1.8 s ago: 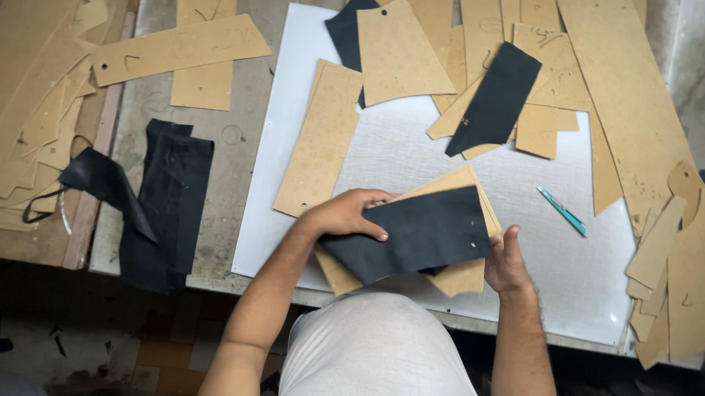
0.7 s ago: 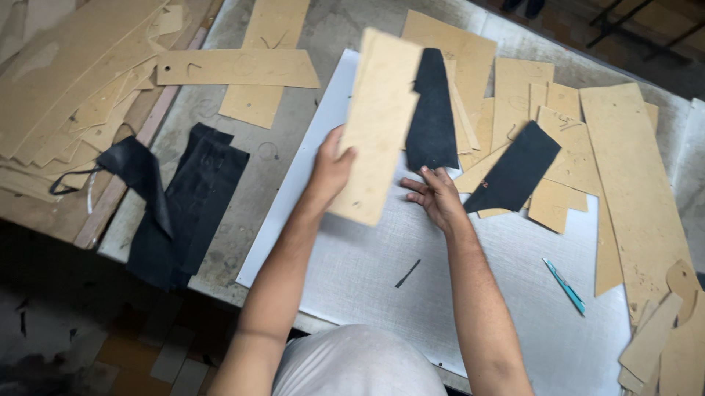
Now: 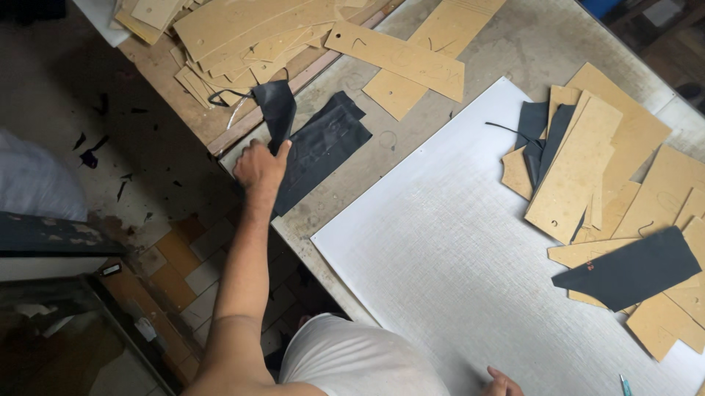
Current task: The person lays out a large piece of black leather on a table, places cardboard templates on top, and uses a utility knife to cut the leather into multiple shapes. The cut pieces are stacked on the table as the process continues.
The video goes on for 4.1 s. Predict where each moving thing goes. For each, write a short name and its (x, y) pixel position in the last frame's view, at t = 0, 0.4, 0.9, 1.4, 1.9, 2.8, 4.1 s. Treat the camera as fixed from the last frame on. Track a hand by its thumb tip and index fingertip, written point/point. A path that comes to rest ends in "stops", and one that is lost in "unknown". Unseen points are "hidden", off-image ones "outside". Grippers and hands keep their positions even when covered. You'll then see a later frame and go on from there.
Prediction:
stack of black leather strips: (319, 148) (292, 162) (276, 160) (279, 154) (298, 133) (265, 141) outside
black leather scrap: (275, 112) (303, 123) (316, 123) hidden hidden hidden hidden
narrow cardboard template with hole: (397, 59) (397, 59) (397, 59) (397, 59) (397, 59) (407, 46) (340, 197)
left hand: (288, 142)/(262, 148) (328, 164)/(318, 135) (334, 171)/(321, 154) (316, 163)/(308, 153) (301, 169)/(281, 160) (296, 168)/(285, 153) outside/(455, 371)
right hand: (503, 364)/(495, 356) (387, 239)/(388, 223) (339, 134)/(336, 105) (346, 119)/(371, 90) (373, 96)/(387, 77) (439, 66)/(477, 54) outside

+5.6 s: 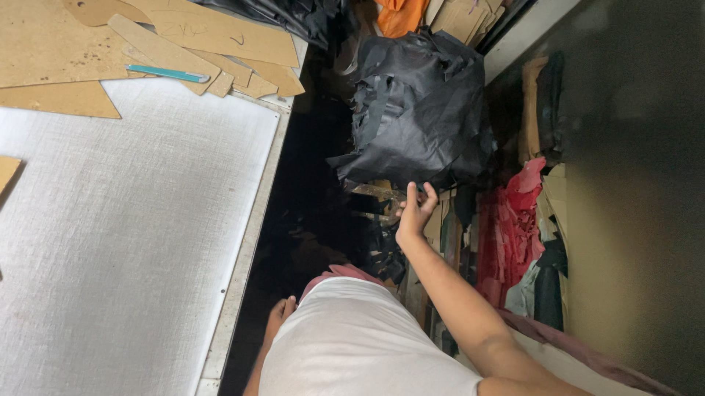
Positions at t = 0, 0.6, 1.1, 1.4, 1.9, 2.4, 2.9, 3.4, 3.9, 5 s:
large black leather hide: (424, 110) (497, 83) (157, 212) outside (164, 365) outside (66, 364) outside outside outside
left hand: (297, 293)/(302, 304) (293, 314)/(301, 312) (207, 335)/(216, 297) outside/(109, 348) (76, 393)/(40, 348) outside outside outside outside outside
right hand: (410, 184)/(418, 184) (584, 50)/(609, 33) (201, 356)/(175, 297) outside/(117, 392) (259, 240)/(211, 234) (103, 118)/(69, 44) (199, 107)/(192, 97) (191, 154)/(169, 130) outside (223, 147)/(185, 130)

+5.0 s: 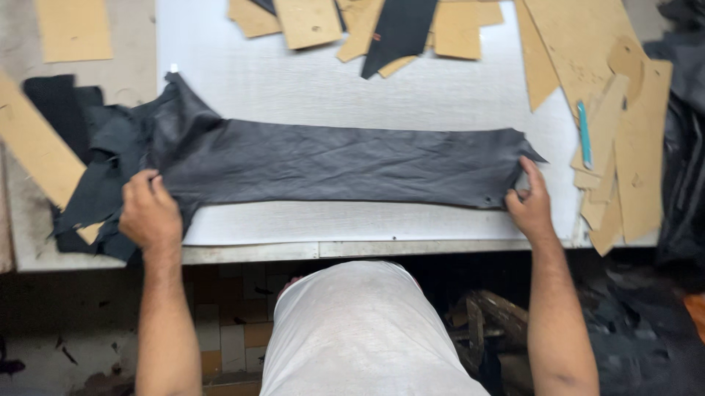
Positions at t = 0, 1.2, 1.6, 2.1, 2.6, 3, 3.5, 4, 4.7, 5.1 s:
teal utility knife: (585, 135) (577, 129) (559, 143) (558, 127) (581, 80) (507, 155) (448, 220) (532, 214) (533, 191) (531, 187)
long cardboard template with curved notch: (538, 66) (538, 66) (538, 66) (538, 66) (543, 5) (508, 28) (443, 66) (407, 184) (403, 169) (400, 169)
black leather piece with orange mark: (399, 33) (399, 33) (399, 33) (399, 33) (399, 33) (399, 33) (399, 33) (382, 59) (373, 46) (373, 46)
left hand: (161, 181)/(154, 178) (366, 176)/(339, 132) (281, 143)/(232, 118) (253, 139)/(256, 133) (253, 136)/(247, 122) (249, 138)/(250, 121) (388, 84)/(399, 86) (380, 144)/(374, 117) (304, 171)/(293, 133) (298, 174)/(284, 140)
right hand: (515, 192)/(526, 158) (573, 146)/(581, 132) (553, 137)/(556, 123) (549, 105)/(554, 101) (579, 44)/(571, 42) (498, 132)/(492, 123) (432, 215)/(434, 191) (509, 201)/(513, 184) (500, 188)/(512, 170) (500, 184)/(507, 173)

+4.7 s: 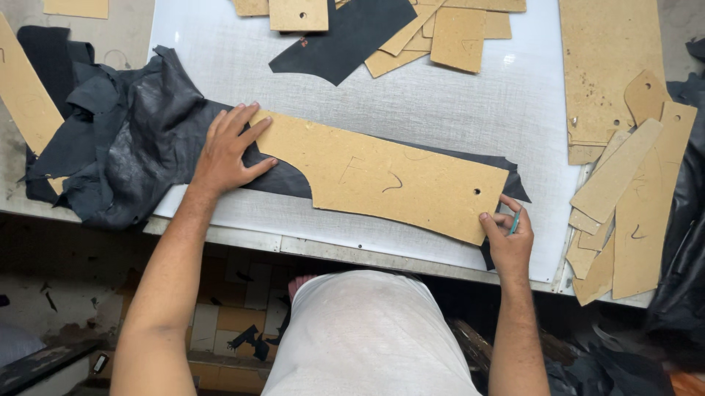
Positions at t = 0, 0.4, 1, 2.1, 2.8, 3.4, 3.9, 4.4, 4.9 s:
teal utility knife: (514, 223) (514, 219) (563, 211) (520, 202) (592, 205) (558, 184) (551, 193) (544, 195) (544, 194)
long cardboard template with curved notch: (380, 176) (379, 175) (453, 150) (380, 172) (454, 126) (601, 41) stops
left hand: (279, 161)/(272, 119) (274, 164)/(265, 126) (341, 215)/(339, 207) (276, 195)/(260, 159) (273, 189)/(250, 150) (384, 178)/(356, 136) (459, 244)/(473, 190) (250, 143)/(209, 107) (392, 216)/(393, 166)
right hand: (484, 215)/(501, 197) (485, 210)/(496, 200) (532, 194)/(535, 178) (489, 196)/(517, 182) (606, 183)/(583, 172) (553, 159)/(548, 152) (567, 180)/(569, 161) (555, 174)/(560, 162) (556, 171)/(561, 160)

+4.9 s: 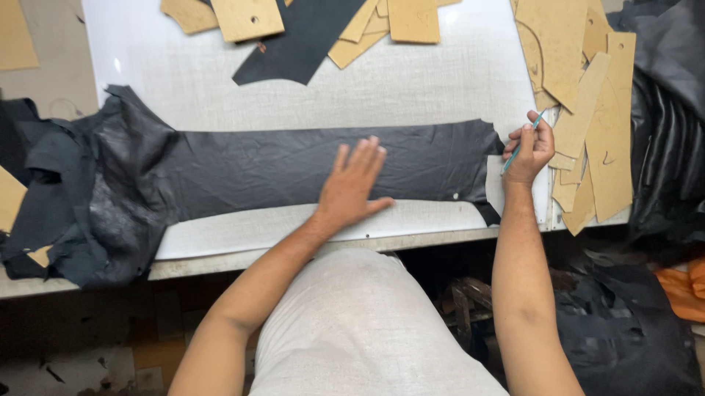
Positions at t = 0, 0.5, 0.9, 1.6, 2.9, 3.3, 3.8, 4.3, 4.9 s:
teal utility knife: (521, 144) (519, 140) (519, 144) (530, 136) (594, 151) (622, 267) (640, 182) (475, 141) (463, 214)
black leather piece with orange mark: (295, 42) (299, 20) outside outside outside stops
wide cardboard template marked 2XL: hidden hidden hidden hidden (634, 21) (681, 144) (550, 90) (394, 164) (391, 161)
left hand: (389, 200)/(377, 151) (368, 49)/(343, 10) (398, 18)/outside outside (418, 57)/outside (423, 112)/(427, 72) (434, 198)/(423, 148) (334, 217)/(322, 149) (324, 211)/(323, 145)
right hand: (528, 120)/(530, 109) (523, 120)/(526, 110) (523, 128)/(525, 117) (521, 127)/(524, 117) (594, 118)/(606, 110) (629, 235)/(647, 231) (625, 151)/(644, 138) (464, 141)/(472, 120) (450, 206)/(454, 190)

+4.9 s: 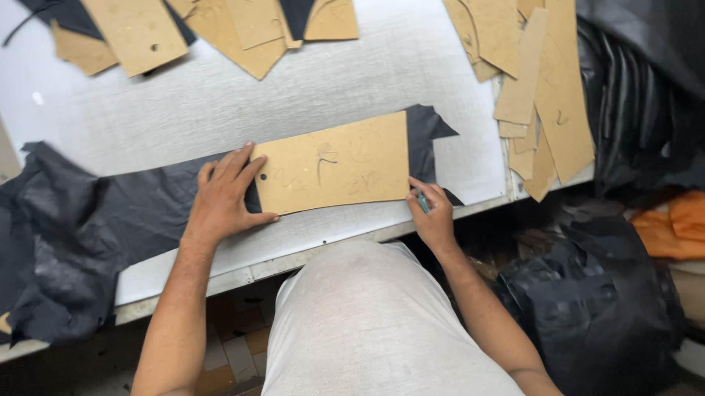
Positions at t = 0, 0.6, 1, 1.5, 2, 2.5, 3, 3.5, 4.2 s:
teal utility knife: (422, 201) (454, 156) (401, 154) (472, 202) (443, 182) (427, 203) (428, 202) (435, 202) (399, 161)
wide cardboard template marked 2XL: (333, 165) (375, 85) (351, 36) stops
tapered cardboard template with hole: (256, 22) (256, 22) outside (240, 46) (305, 170) (307, 172) (307, 172) (305, 170) (310, 171)
left hand: (278, 226)/(263, 160) (251, 56)/(235, 40) (268, 7)/outside (192, 116)/(203, 92) (240, 226)/(222, 199) (235, 230)/(227, 215) (233, 231)/(233, 223) (230, 230)/(230, 223) (272, 220)/(263, 208)
right hand: (408, 196)/(409, 178) (440, 127)/(440, 113) (379, 137)/(374, 119) (465, 175)/(454, 163) (420, 177)/(419, 162) (404, 197)/(406, 189) (406, 195)/(407, 188) (414, 196)/(412, 189) (395, 167)/(389, 152)

